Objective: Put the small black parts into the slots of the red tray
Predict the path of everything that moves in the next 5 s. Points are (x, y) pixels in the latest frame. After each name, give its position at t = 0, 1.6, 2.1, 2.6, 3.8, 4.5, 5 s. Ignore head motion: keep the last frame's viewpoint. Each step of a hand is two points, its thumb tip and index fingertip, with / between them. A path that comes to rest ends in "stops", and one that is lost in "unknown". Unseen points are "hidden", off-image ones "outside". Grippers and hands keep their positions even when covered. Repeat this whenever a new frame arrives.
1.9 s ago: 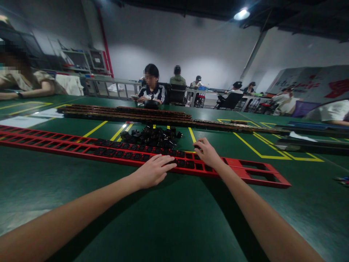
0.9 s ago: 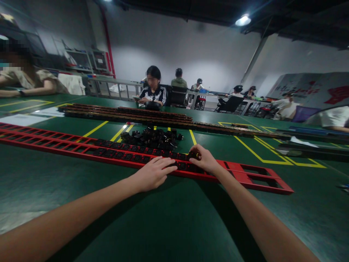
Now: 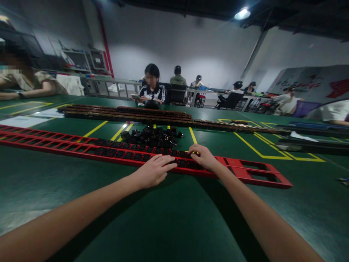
left hand: (165, 173)/(176, 165) (166, 173)/(177, 165) (168, 171)/(176, 162) (168, 167)/(173, 156) (166, 166)/(168, 155) stops

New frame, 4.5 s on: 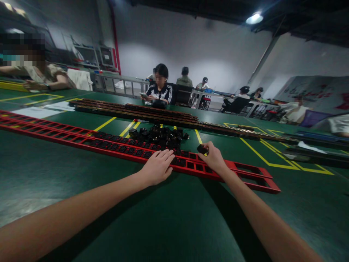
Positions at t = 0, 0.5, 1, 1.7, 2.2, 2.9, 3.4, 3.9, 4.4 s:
left hand: (173, 166)/(175, 156) (171, 167)/(174, 156) (171, 167)/(174, 156) (165, 146)/(167, 139) (165, 147)/(166, 145) (162, 145)/(168, 138) (161, 146)/(169, 137) (164, 148)/(166, 137) (161, 143)/(165, 138)
right hand: (199, 152)/(203, 147) (195, 157)/(195, 146) (199, 153)/(196, 145) (196, 153)/(195, 149) (197, 153)/(196, 149) (198, 153)/(196, 149) stops

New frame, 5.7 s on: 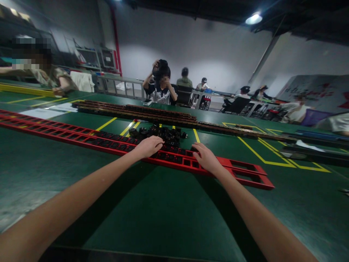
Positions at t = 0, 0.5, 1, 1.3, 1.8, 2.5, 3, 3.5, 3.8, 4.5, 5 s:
right hand: (195, 151)/(192, 146) (183, 137)/(180, 139) (171, 139)/(174, 136) (189, 140)/(191, 140) (195, 144)/(190, 140) (194, 145)/(191, 144) (185, 142)/(185, 144) (185, 131)/(185, 133) (176, 129)/(174, 129) (184, 142)/(186, 142) (193, 146)/(193, 145)

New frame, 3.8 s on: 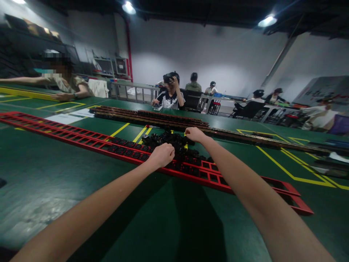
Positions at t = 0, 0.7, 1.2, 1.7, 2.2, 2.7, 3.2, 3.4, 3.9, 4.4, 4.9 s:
small black square part: hidden hidden hidden hidden (180, 135) (202, 136) (224, 161) (218, 161) (219, 164) (216, 162) (209, 164)
left hand: (173, 151)/(173, 154) (174, 151)/(174, 155) (174, 151)/(173, 154) (174, 151)/(173, 155) (175, 151)/(174, 155) (174, 151)/(174, 155) (174, 152)/(173, 154) (185, 161)/(185, 159) (193, 180)/(197, 167) (194, 182)/(201, 169) (194, 181)/(200, 170)
right hand: (188, 136)/(186, 136) (197, 150)/(198, 150) (206, 155)/(206, 154) (192, 142)/(192, 142) (179, 134)/(178, 135) (203, 135)/(203, 133) (223, 162)/(218, 159) (222, 161)/(214, 158) (216, 168)/(211, 158) (212, 165)/(212, 158) (206, 166)/(205, 161)

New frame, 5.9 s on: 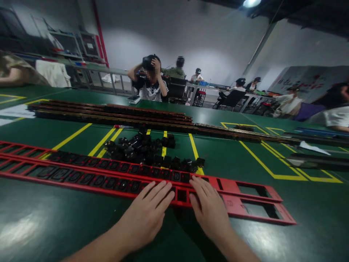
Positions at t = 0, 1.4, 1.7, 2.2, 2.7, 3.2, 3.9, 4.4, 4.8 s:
left hand: (162, 210)/(175, 196) (158, 208)/(174, 194) (160, 211)/(175, 195) (162, 211)/(174, 194) (161, 214)/(173, 201) (163, 206)/(174, 192) (168, 199)/(173, 188) (185, 190)/(187, 173) (187, 195)/(188, 178)
right hand: (192, 195)/(187, 182) (184, 205)/(185, 184) (190, 206)/(188, 190) (190, 204)/(188, 192) (191, 209)/(188, 198) (187, 200)/(187, 191) (184, 194)/(186, 187) (193, 166)/(191, 161) (192, 169)/(190, 165)

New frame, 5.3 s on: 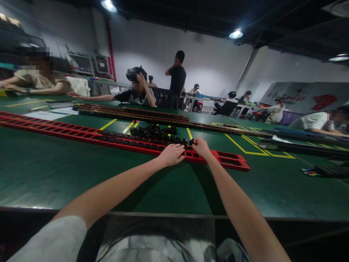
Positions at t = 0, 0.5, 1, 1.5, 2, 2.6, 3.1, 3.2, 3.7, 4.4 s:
left hand: (184, 157)/(186, 150) (184, 157)/(185, 150) (183, 157)/(185, 150) (183, 157)/(185, 150) (183, 157)/(185, 150) (183, 157)/(185, 150) (183, 157)/(185, 150) (183, 157)/(185, 150) (182, 157)/(185, 150) (182, 157)/(181, 156)

